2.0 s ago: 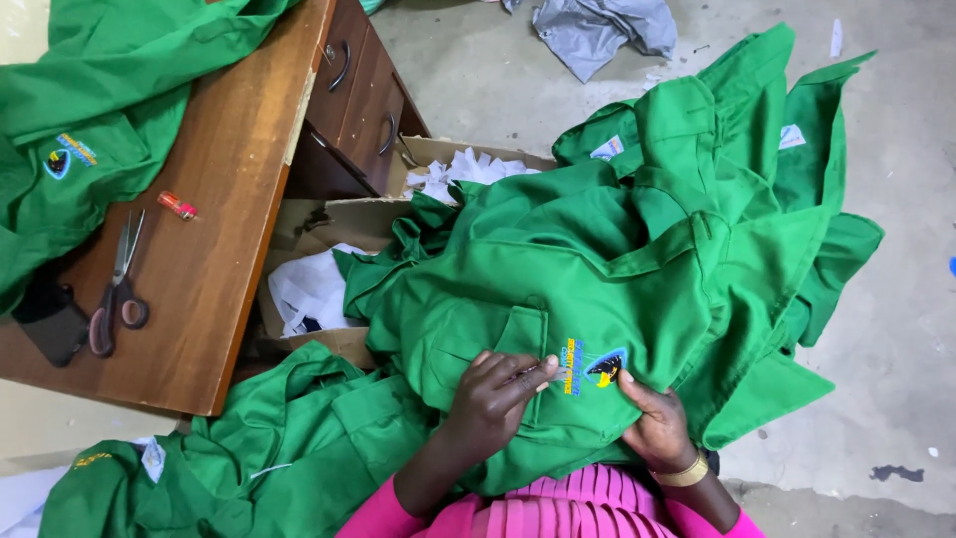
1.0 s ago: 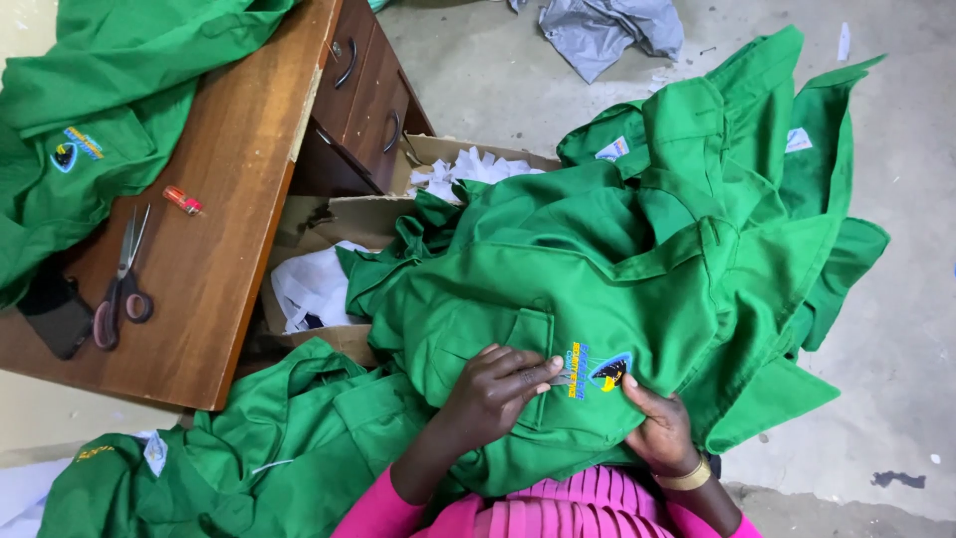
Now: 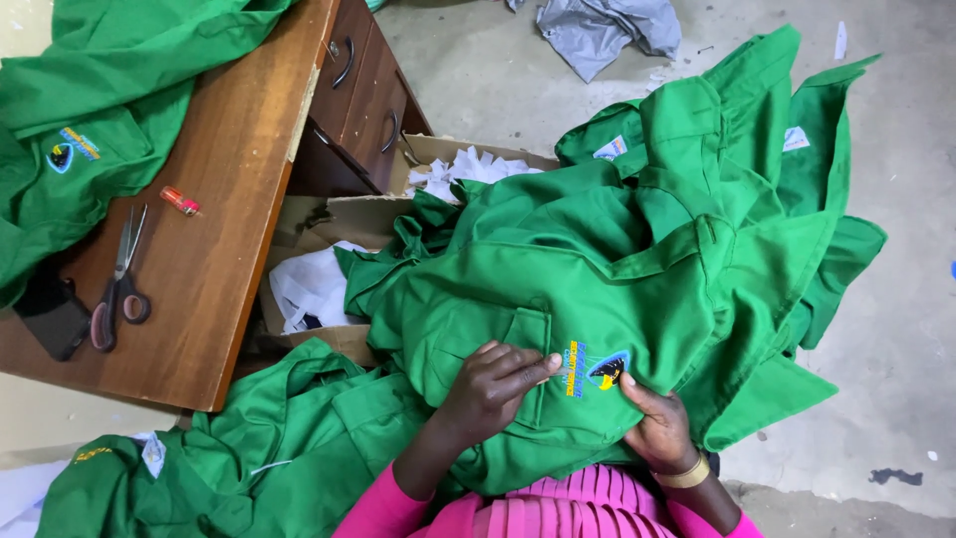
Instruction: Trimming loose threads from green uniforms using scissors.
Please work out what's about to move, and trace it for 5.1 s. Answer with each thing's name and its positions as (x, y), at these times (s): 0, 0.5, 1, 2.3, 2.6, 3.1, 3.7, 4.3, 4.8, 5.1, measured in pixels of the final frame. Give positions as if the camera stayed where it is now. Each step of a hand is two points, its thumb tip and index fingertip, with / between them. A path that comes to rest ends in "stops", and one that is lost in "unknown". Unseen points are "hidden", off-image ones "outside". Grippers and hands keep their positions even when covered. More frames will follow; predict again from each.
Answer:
small metal thread snips: (551, 372) (550, 363) (553, 359) (567, 370) (567, 369) (568, 376) (566, 368) (564, 362) (582, 367) (582, 368)
left hand: (534, 379)/(558, 360) (536, 380)/(555, 366) (535, 376)/(556, 363) (543, 375)/(569, 363) (552, 375)/(567, 365) (553, 389)/(574, 373) (558, 378)/(571, 357) (554, 374)/(569, 357) (561, 362)/(583, 349) (561, 356)/(586, 359)
right hand: (628, 382)/(612, 355) (604, 412)/(609, 385) (608, 410)/(609, 386) (604, 414)/(607, 391) (604, 410)/(604, 387) (603, 413)/(613, 377) (598, 411)/(604, 382) (597, 404)/(598, 375) (626, 388)/(611, 365) (608, 408)/(616, 376)

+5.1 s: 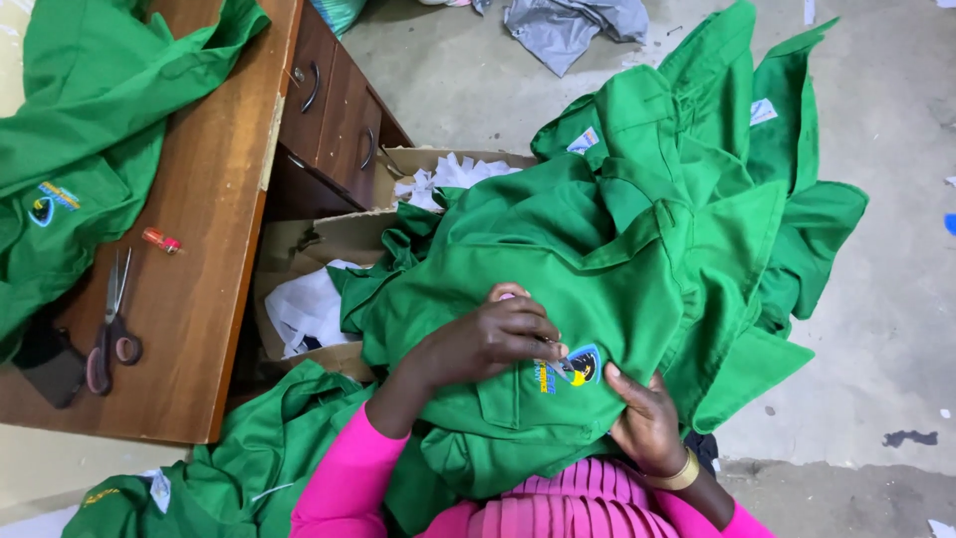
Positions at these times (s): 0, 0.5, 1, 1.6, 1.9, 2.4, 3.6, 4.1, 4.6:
small metal thread snips: (557, 363) (569, 361) (567, 366) (566, 376) (561, 379) (567, 377) (577, 375) (567, 376) (560, 376)
left hand: (535, 354)/(560, 354) (553, 372)/(571, 360) (552, 387)/(572, 361) (555, 393)/(560, 369) (559, 397)/(558, 373) (570, 394)/(563, 364) (574, 390)/(575, 366) (564, 391)/(559, 365) (560, 392)/(551, 365)
right hand: (594, 399)/(597, 366) (596, 394)/(592, 365) (591, 402)/(594, 365) (669, 351)/(620, 331) (614, 390)/(603, 341) (596, 385)/(604, 347) (614, 351)/(604, 323) (607, 361)/(601, 343) (603, 371)/(608, 341)

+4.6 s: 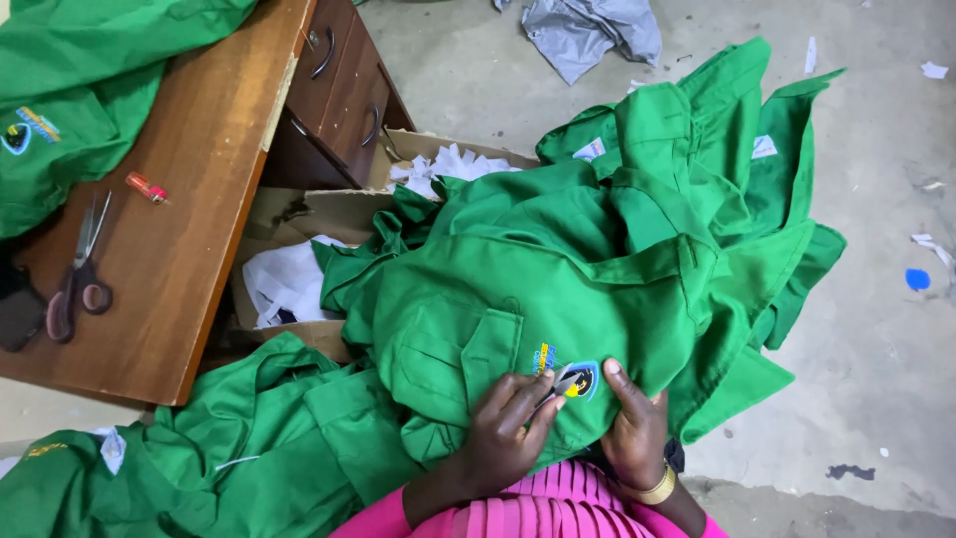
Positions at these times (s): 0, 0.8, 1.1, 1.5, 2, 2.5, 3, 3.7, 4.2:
small metal thread snips: (560, 386) (553, 384) (557, 383) (558, 382) (528, 374) (540, 385) (546, 384) (530, 378) (535, 381)
left hand: (558, 402)/(553, 373) (554, 400)/(547, 373) (555, 402)/(548, 375) (551, 401)/(550, 378) (525, 390)/(518, 370) (536, 402)/(529, 380) (539, 401)/(540, 380) (528, 395)/(519, 377) (533, 398)/(524, 378)
right hand: (599, 386)/(607, 358) (594, 404)/(606, 368) (611, 393)/(601, 370) (621, 374)/(593, 372) (633, 359)/(589, 346) (639, 356)/(593, 341) (637, 356)/(593, 340) (643, 366)/(600, 350) (645, 364)/(602, 346)

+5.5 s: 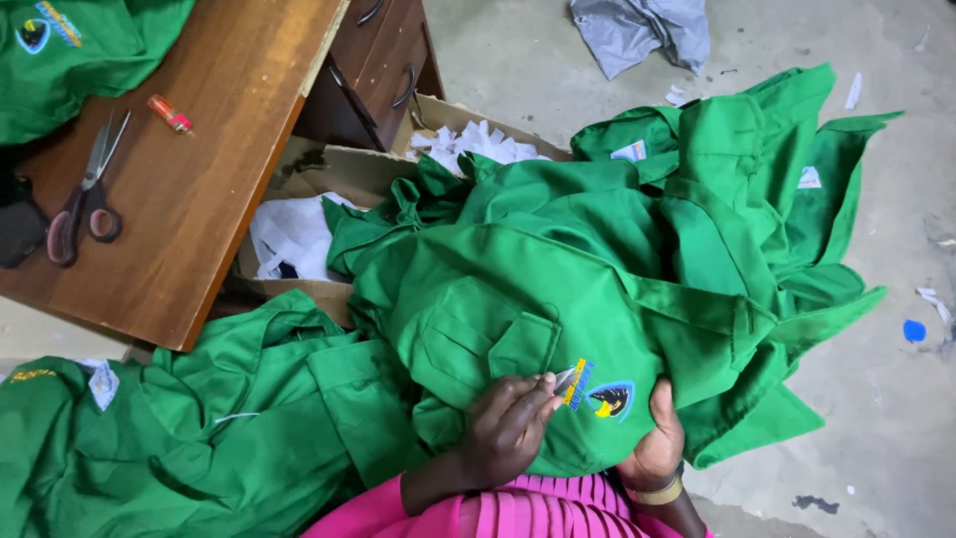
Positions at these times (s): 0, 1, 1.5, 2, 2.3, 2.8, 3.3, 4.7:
small metal thread snips: (559, 381) (540, 349) (543, 380) (544, 383) (550, 381) stops
left hand: (552, 399)/(551, 379) (541, 360)/(544, 355) (537, 396)/(534, 345) (552, 397)/(547, 366) (553, 396)/(550, 369) (554, 395)/(551, 368) (555, 394)/(553, 368) (546, 391)/(555, 352)
right hand: (663, 387)/(622, 362) (619, 408)/(600, 402) (620, 406)/(599, 395) (624, 410)/(598, 395) (624, 410)/(598, 395) (621, 414)/(596, 394) (624, 413)/(603, 400) (629, 411)/(597, 392)

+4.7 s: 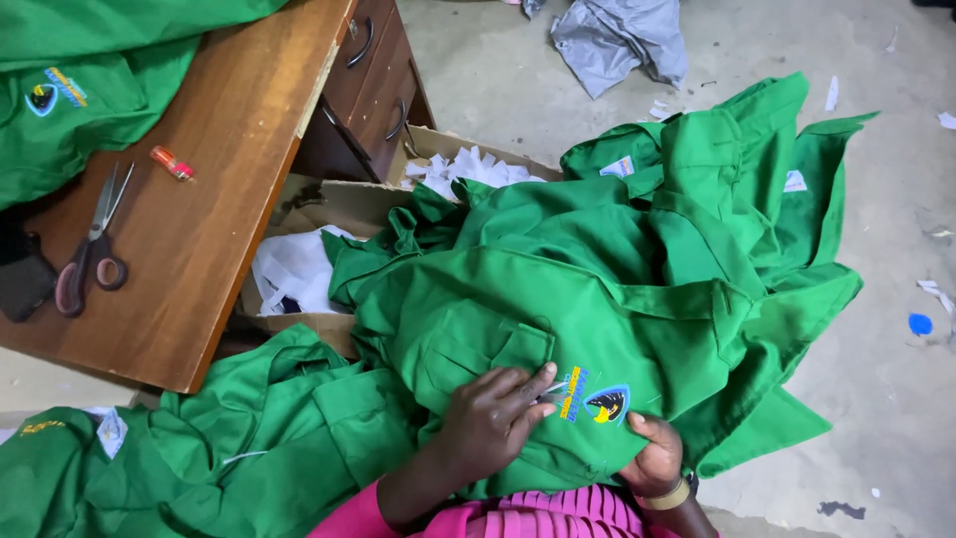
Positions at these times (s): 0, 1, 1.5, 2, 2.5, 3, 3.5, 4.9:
left hand: (547, 406)/(553, 367) (538, 402)/(553, 366) (547, 399)/(553, 363) (542, 391)/(556, 363) (545, 387)/(556, 360) (559, 439)/(564, 393) (529, 327)/(540, 283) (537, 407)/(559, 382)
right hand: (634, 420)/(601, 402) (637, 418)/(607, 400) (636, 412)/(603, 395) (636, 408)/(603, 391) (634, 405)/(602, 389) (637, 406)/(601, 390) (641, 407)/(600, 394) (603, 434)/(602, 410)

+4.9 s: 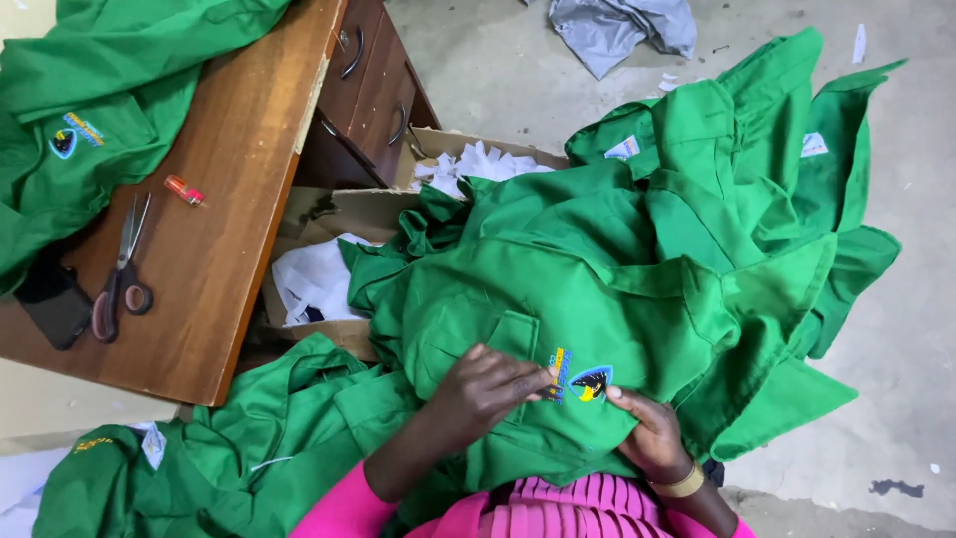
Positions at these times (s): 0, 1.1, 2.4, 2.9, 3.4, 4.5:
small metal thread snips: (548, 389) (556, 385) (473, 329) (502, 384) (488, 361) (397, 263)
green uniform coat with embroidered logo: (575, 332) (577, 337) (576, 331) (620, 350) (561, 343) (525, 287)
left hand: (533, 394)/(551, 368) (546, 385)/(571, 373) (512, 342)/(507, 295) (521, 378)/(540, 345) (498, 364)/(522, 347) (405, 266)/(407, 265)
right hand: (614, 416)/(610, 393) (626, 403)/(611, 392) (623, 413)/(617, 390) (700, 423)/(723, 383) (554, 304)/(543, 250) (544, 273)/(536, 262)

